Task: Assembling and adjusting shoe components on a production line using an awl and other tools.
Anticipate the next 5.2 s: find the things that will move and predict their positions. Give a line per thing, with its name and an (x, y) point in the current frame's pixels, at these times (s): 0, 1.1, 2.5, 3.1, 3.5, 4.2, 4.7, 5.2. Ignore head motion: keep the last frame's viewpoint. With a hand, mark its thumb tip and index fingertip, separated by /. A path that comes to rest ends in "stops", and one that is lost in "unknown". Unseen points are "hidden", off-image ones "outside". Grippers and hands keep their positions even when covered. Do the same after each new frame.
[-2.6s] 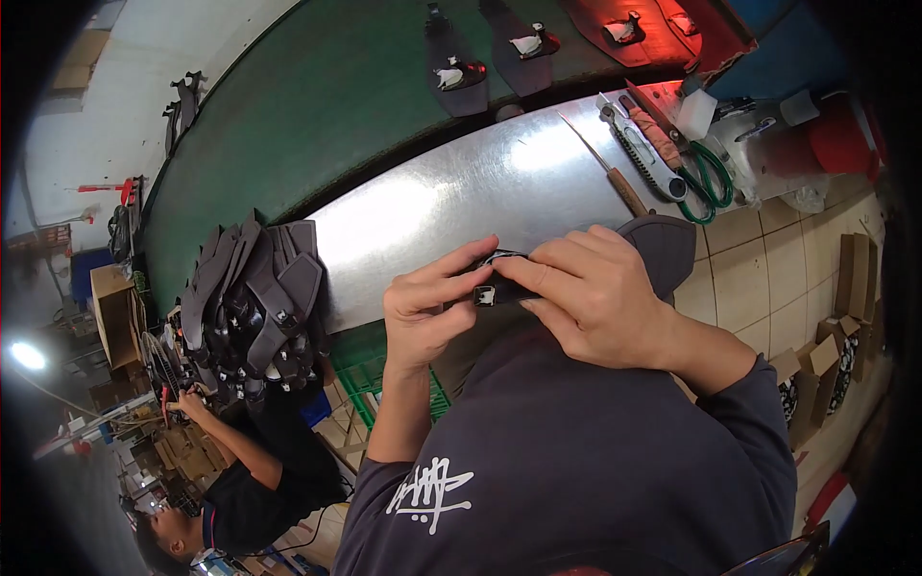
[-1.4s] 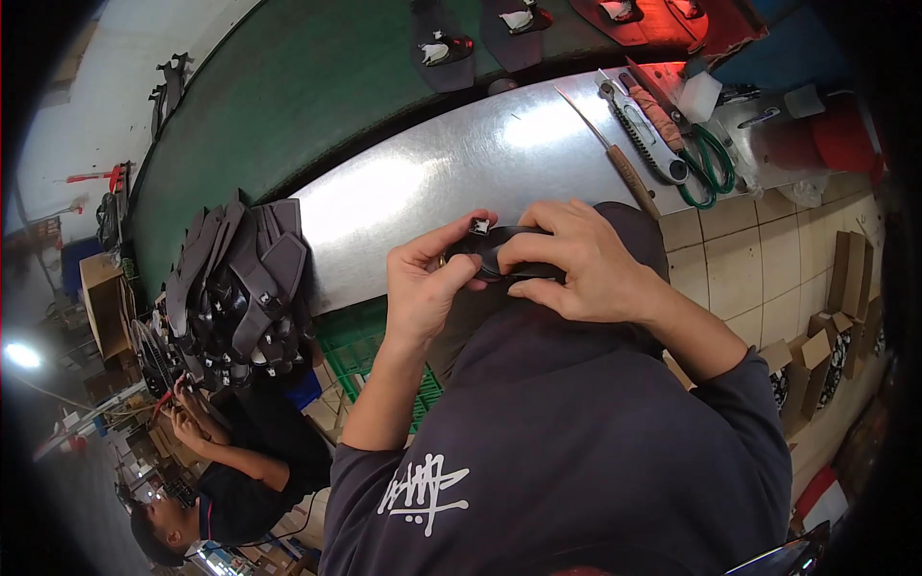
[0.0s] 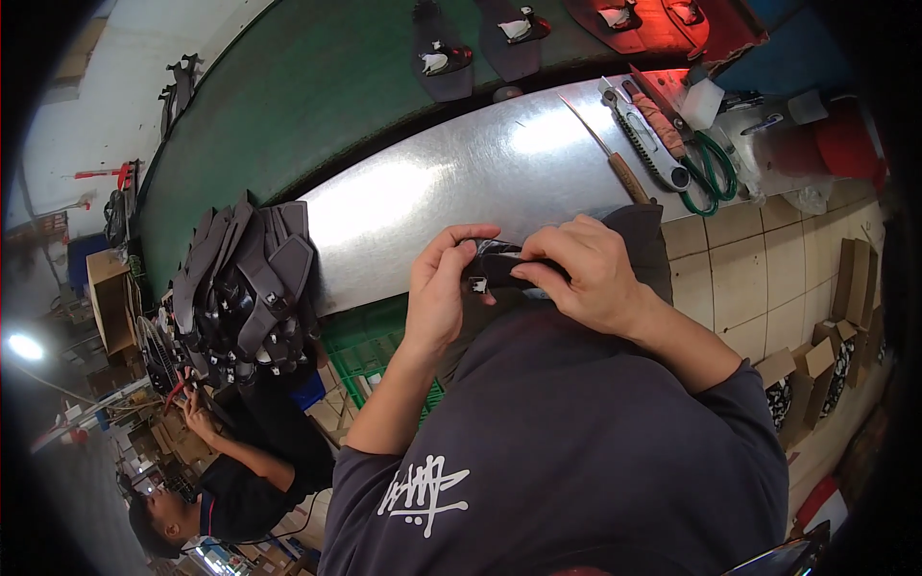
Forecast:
dark shoe sole with black heel: (540, 266) (534, 281) (503, 167) (532, 193) (552, 188) (409, 196) (404, 182) (182, 269)
wooden-handled awl: (612, 156) (612, 156) (518, 257) (511, 256) (499, 277) (500, 264) (476, 321) (528, 226)
left hand: (469, 240)/(493, 232) (489, 266)/(496, 262) (451, 227)/(471, 231) (387, 238)/(452, 240) (354, 254)/(445, 247) (380, 223)/(449, 220) (374, 204)/(436, 215) (189, 285)/(194, 274)
right hand: (526, 270)/(536, 260) (525, 269)/(525, 261) (526, 263)/(505, 233) (515, 265)/(493, 239) (513, 282)/(503, 268) (512, 273)/(515, 270) (490, 329)/(491, 327) (538, 232)/(539, 243)

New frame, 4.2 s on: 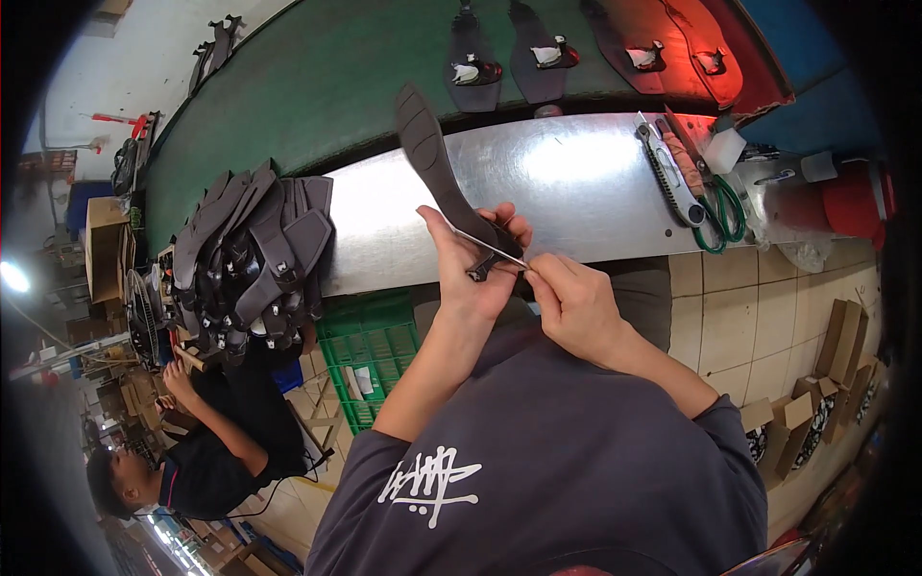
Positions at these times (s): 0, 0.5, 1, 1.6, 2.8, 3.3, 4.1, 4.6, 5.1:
dark shoe sole with black heel: (447, 187) (444, 173) (196, 218) hidden hidden hidden hidden hidden hidden
wooden-handled awl: (526, 266) (495, 317) (559, 232) (634, 171) (637, 158) stops
left hand: (412, 208)/(482, 217) (410, 189)/(470, 211) (201, 236)/(206, 227) (144, 306)/(140, 315) (541, 205)/(532, 173) stops
right hand: (535, 277)/(538, 274) (507, 327)/(509, 325) (566, 241)/(564, 252) (636, 181)/(639, 164) (662, 300)/(655, 300) (628, 297)/(628, 295) (619, 301)/(618, 299) (620, 293)/(619, 297) (698, 291)/(692, 293)

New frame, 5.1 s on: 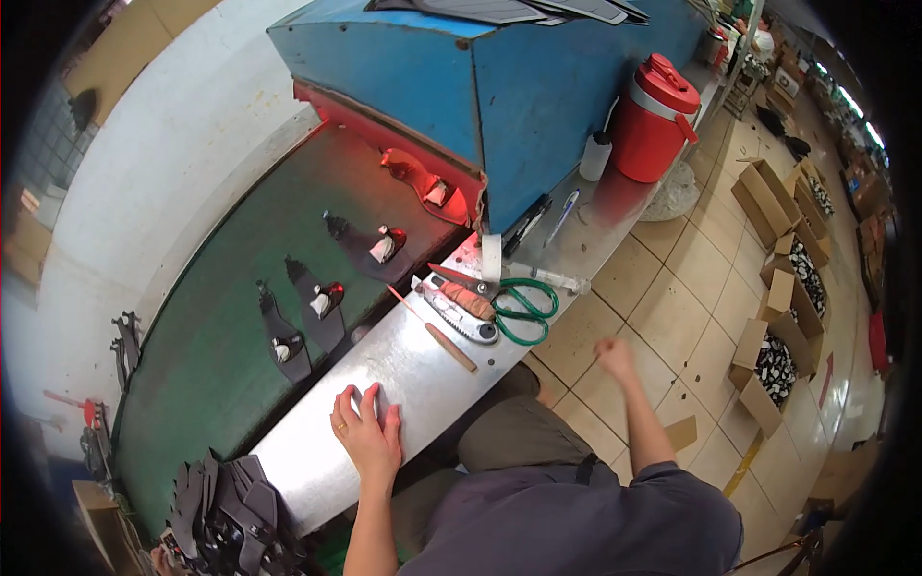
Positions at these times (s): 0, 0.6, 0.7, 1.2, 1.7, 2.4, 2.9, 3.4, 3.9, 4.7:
dark shoe sole with black heel: (284, 338) (284, 338) (284, 338) (282, 332) (352, 401) (381, 440) (386, 451) (389, 449) (400, 454) (414, 456)
left hand: (395, 410)/(374, 391) (400, 405)/(378, 386) (398, 406)/(376, 387) (297, 333)/(261, 340) (342, 413)/(325, 397) (352, 462)/(341, 435) (356, 466)/(345, 439) (363, 467)/(349, 440) (372, 474)/(354, 447) (373, 486)/(371, 465)
right hand: (599, 346)/(598, 350) (569, 224)/(565, 215) (570, 221)/(566, 212) (563, 252)/(558, 245) (379, 397)/(381, 344) (394, 463)/(370, 418) (407, 464)/(378, 438) (406, 462)/(379, 437) (405, 467)/(369, 441) (405, 476)/(374, 455)

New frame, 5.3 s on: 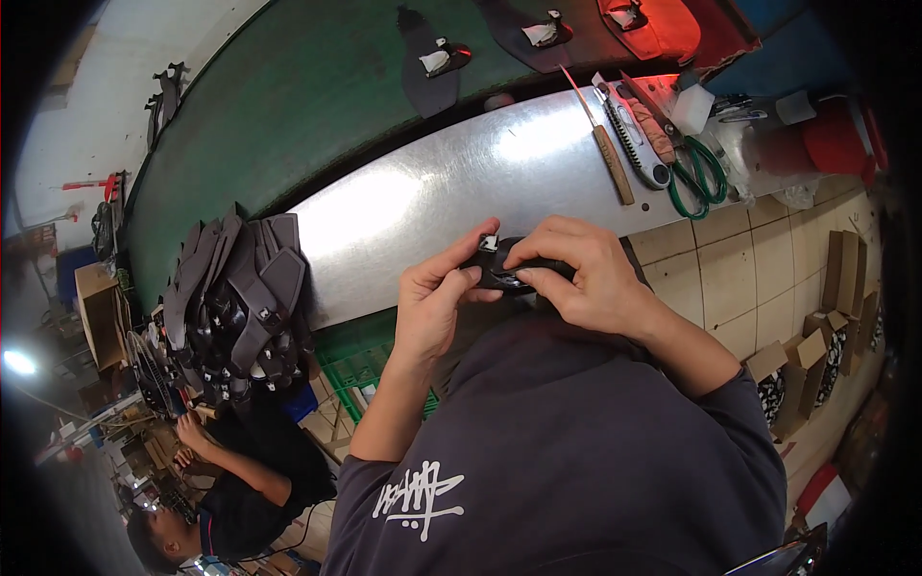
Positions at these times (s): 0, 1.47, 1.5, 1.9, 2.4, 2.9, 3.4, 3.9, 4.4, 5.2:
wooden-handled awl: (599, 132) (599, 132) (599, 132) (599, 132) (599, 132) (599, 132) (583, 140) (507, 285) (514, 253) (509, 272)
dark shoe sole with black heel: (545, 265) (541, 261) (540, 262) (550, 267) (552, 274) (533, 266) (464, 196) (482, 157) (489, 172) (499, 192)
left hand: (473, 272)/(486, 230) (480, 261)/(490, 224) (478, 259)/(488, 220) (482, 274)/(496, 249) (497, 264)/(503, 262) (472, 279)/(469, 274) (411, 264)/(430, 245) (424, 224)/(444, 228) (432, 223)/(450, 235) (344, 266)/(426, 254)
right hand: (533, 276)/(523, 263) (529, 291)/(527, 276) (530, 291)/(528, 275) (534, 278)/(539, 259) (527, 278)/(532, 262) (518, 283)/(511, 267) (583, 149)/(575, 121) (515, 295)/(486, 234) (525, 263)/(497, 233) (518, 283)/(494, 267)

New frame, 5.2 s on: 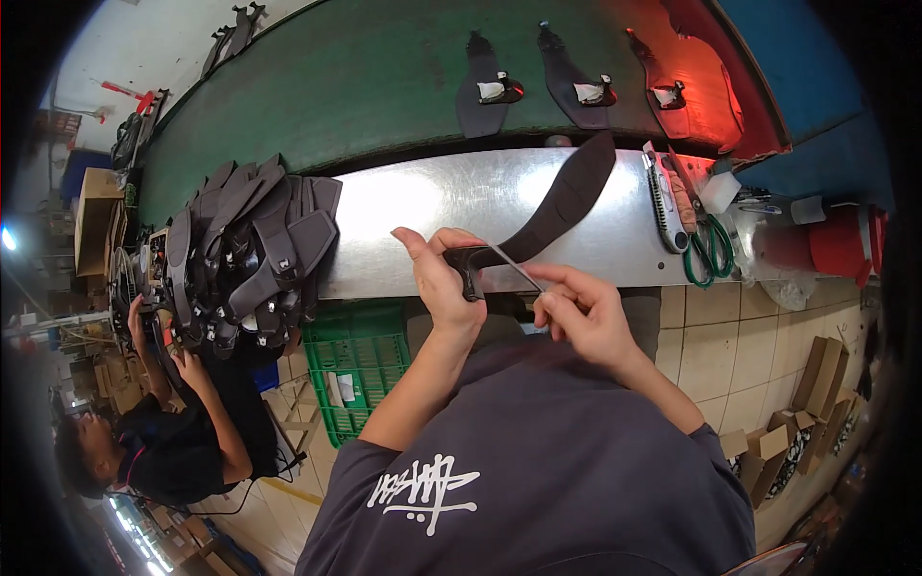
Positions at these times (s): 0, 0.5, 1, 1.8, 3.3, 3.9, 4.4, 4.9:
wooden-handled awl: (540, 288) (512, 323) (528, 287) (554, 260) (584, 236) (542, 287) (611, 224) (595, 231)
dark shoe sole with black heel: (552, 216) (556, 202) (466, 173) (506, 204) (484, 190) (443, 226) (382, 163) (171, 259)
left hand: (393, 238)/(470, 252) (399, 215)/(468, 239) (431, 216)/(493, 238) (469, 212)/(518, 224) (503, 237)/(514, 207) (515, 273)/(490, 208) (395, 221)/(396, 190) (143, 293)/(136, 291)
right hand: (547, 299)/(529, 280) (527, 331)/(520, 321) (535, 297)/(534, 291) (540, 293)/(536, 264) (574, 249)/(565, 206) (545, 289)/(537, 230) (611, 232)/(596, 192) (593, 223)/(573, 206)

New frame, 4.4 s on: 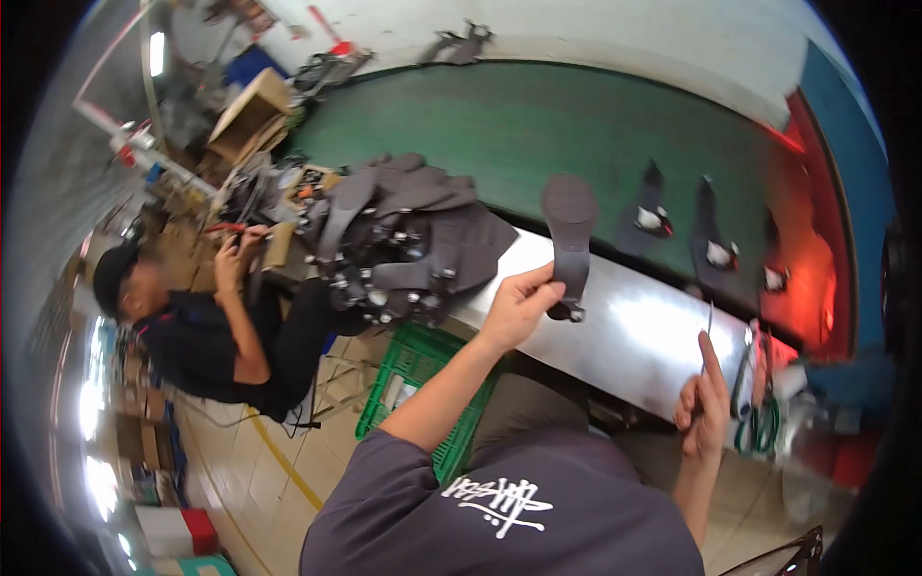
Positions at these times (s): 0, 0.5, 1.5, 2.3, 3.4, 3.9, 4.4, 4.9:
wooden-handled awl: (705, 367) (688, 369) (715, 348) (722, 356) stops
dark shoe sole with black heel: (571, 242) (332, 201) hidden hidden hidden hidden hidden hidden
dark shoe sole with black heel: (645, 215) (645, 215) (634, 203) (665, 365) (648, 390) (650, 391) (659, 402) (655, 402)
left hand: (559, 290)/(569, 268) (290, 210)/(281, 203) (635, 202)/(624, 186) (614, 346)/(627, 327) (609, 371)/(622, 343) (611, 370)/(623, 345) (606, 381)/(626, 355) (593, 378)/(618, 354)
right hand: (704, 373)/(705, 339) (691, 362)/(682, 342) (705, 357)/(715, 331) (658, 401)/(684, 382) (644, 411)/(660, 374) (646, 407)/(660, 372) (640, 409)/(655, 369) (637, 409)/(655, 372)

